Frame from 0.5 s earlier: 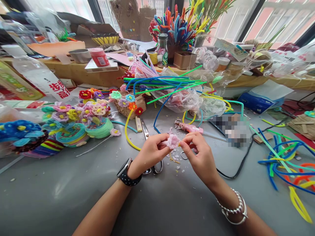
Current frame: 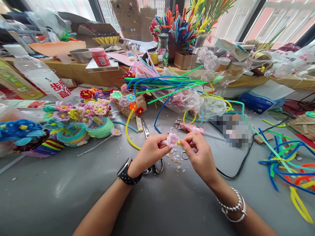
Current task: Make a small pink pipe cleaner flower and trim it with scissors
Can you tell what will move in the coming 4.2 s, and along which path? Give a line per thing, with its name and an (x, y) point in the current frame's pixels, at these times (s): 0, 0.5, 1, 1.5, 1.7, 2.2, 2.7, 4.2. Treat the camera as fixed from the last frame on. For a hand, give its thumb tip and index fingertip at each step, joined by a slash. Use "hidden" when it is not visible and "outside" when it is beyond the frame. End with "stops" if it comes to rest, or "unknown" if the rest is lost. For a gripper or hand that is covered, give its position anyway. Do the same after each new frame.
pink pipe cleaner flower: (172, 140) (169, 141) (169, 137) (172, 147) (173, 151) (172, 151) (171, 148) (177, 143)
left hand: (174, 146)/(171, 150) (167, 144)/(161, 150) (174, 144)/(170, 146) (173, 145)/(176, 144) (170, 145)/(176, 144) (172, 145)/(175, 146) (171, 144)/(173, 145) (177, 146)/(178, 147)

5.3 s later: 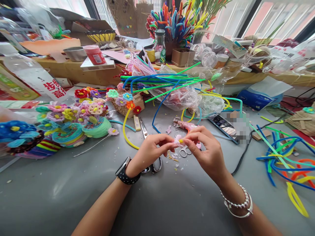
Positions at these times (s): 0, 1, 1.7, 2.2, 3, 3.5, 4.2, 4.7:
pink pipe cleaner flower: (177, 140) (167, 127) (167, 127) (166, 127) (166, 126) (155, 120) (153, 114) (159, 122)
small yellow pipe cleaner ball: (181, 141) (180, 175) (174, 160) (174, 169) (174, 165) stops
pink hot glue gun: (191, 127) (191, 127) (191, 127) (191, 127) (193, 130) (201, 126) (193, 129) (202, 119)
left hand: (177, 145)/(176, 148) (166, 132)/(164, 134) (166, 133)/(164, 135) (166, 132)/(164, 134) (164, 131)/(162, 134) (159, 127)/(158, 130) (169, 124)/(165, 121) (171, 134)/(164, 136)
right hand: (186, 140)/(184, 142) (178, 169)/(180, 175) (175, 158)/(175, 163) (174, 167)/(176, 169) (193, 135)/(194, 138) (201, 129)/(202, 134) (195, 132)/(194, 136) (205, 125)/(201, 127)

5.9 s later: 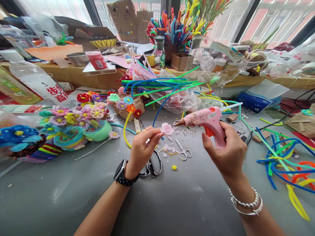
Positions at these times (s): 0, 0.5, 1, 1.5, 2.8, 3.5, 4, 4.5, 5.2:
pink hot glue gun: (207, 120) (209, 119) (209, 119) (210, 119) (212, 117) (208, 113) (208, 120) (209, 123) (210, 123)
right hand: (202, 134)/(216, 123) (205, 133)/(219, 121) (207, 134)/(217, 119) (207, 133)/(217, 119) (201, 133)/(220, 121) (218, 124)/(210, 122) (199, 136)/(211, 126) (202, 135)/(210, 137) (206, 136)/(213, 140)

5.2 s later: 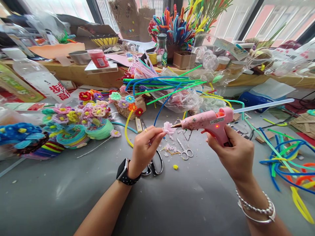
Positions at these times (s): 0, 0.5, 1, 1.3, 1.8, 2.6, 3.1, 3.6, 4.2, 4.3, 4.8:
pink pipe cleaner flower: (169, 128) (169, 128) (168, 127) (163, 125) (138, 112) (124, 119) (116, 112) (120, 105) (155, 120) (152, 119) (158, 123)
pink hot glue gun: (213, 122) (212, 122) (217, 118) (207, 123) (205, 133) (201, 133) (207, 135) stops
small silver scissors: (185, 151) (185, 151) (185, 151) (185, 151) (185, 151) (185, 151) (185, 151) (184, 151) (190, 146) (186, 143) (184, 142)
left hand: (164, 135)/(165, 138) (164, 134)/(165, 138) (163, 134)/(163, 138) (158, 132)/(159, 136) (137, 120)/(137, 122) (126, 131)/(123, 128) (130, 118)/(123, 123) (123, 116)/(129, 116) (160, 129)/(163, 130) (158, 128)/(162, 126) (165, 134)/(165, 133)
right hand: (209, 136)/(215, 140) (210, 136)/(212, 136) (206, 133)/(215, 133) (203, 130)/(209, 134) (204, 134)/(201, 139) (194, 137)/(193, 139) (192, 138)/(192, 140) (190, 155)/(191, 157) (194, 151)/(195, 157) (187, 147)/(190, 153) (177, 147)/(185, 153)

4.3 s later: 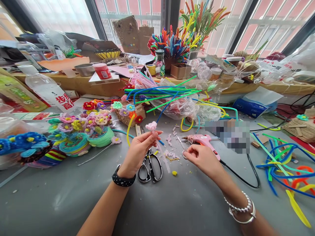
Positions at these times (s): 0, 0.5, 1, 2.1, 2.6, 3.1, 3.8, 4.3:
pink pipe cleaner flower: (152, 127) (157, 130) (160, 131) (154, 122) (151, 121) (152, 122) (147, 123) (151, 125)
small silver scissors: (184, 149) (182, 148) (175, 150) (181, 146) (169, 162) (166, 170) (170, 167) (171, 170)
left hand: (157, 135)/(161, 133) (164, 140)/(164, 140) (167, 143)/(166, 143) (164, 140)/(165, 136) (160, 138)/(161, 135) (161, 138)/(161, 135) (159, 136)/(159, 135) (164, 140)/(163, 137)
right hand: (186, 153)/(188, 159) (176, 153)/(183, 159) (169, 159)/(174, 167) (175, 152)/(178, 163) (174, 179)/(168, 178) (161, 187)/(173, 186) (165, 174)/(179, 183) (170, 179)/(174, 188)

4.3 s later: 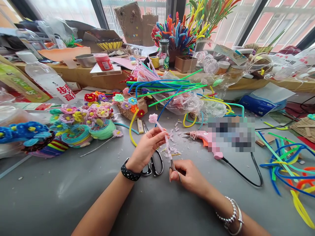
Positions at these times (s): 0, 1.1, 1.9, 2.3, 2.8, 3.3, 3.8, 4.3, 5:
right hand: (171, 174)/(175, 182) (169, 165)/(176, 179) (170, 167)/(181, 178) (177, 171)/(176, 181) (174, 170)/(178, 180) (175, 173)/(175, 183) (180, 177)/(173, 188) (172, 171)/(177, 182) (172, 169)/(177, 181)

